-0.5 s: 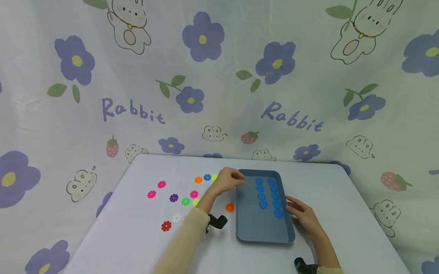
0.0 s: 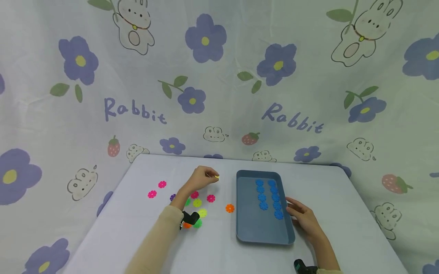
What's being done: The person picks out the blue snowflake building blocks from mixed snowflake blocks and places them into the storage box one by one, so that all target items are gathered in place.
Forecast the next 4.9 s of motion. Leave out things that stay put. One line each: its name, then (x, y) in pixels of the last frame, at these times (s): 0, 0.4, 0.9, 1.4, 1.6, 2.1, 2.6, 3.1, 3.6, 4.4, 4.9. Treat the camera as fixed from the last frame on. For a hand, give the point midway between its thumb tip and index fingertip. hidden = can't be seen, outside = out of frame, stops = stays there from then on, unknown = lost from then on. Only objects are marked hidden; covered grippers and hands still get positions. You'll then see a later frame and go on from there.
blue snowflake block: (208, 178) (208, 178) (208, 178) (208, 177) (208, 177) (210, 176) (223, 179) (236, 180) (248, 190) (263, 200) (266, 205)
left hand: (214, 179) (200, 180) (201, 180) (203, 179) (204, 179) (206, 177) (218, 178) (232, 179) (242, 188) (258, 199) (262, 204)

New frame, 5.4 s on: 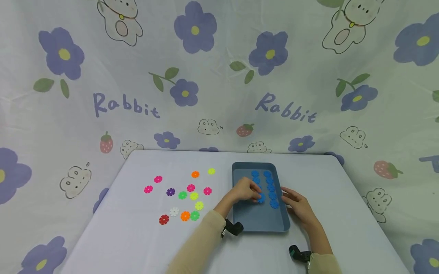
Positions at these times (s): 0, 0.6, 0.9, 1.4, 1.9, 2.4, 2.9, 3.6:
left hand: (258, 198) (257, 203) (257, 204) (257, 204) (257, 203) (256, 203) (250, 191) (235, 192)

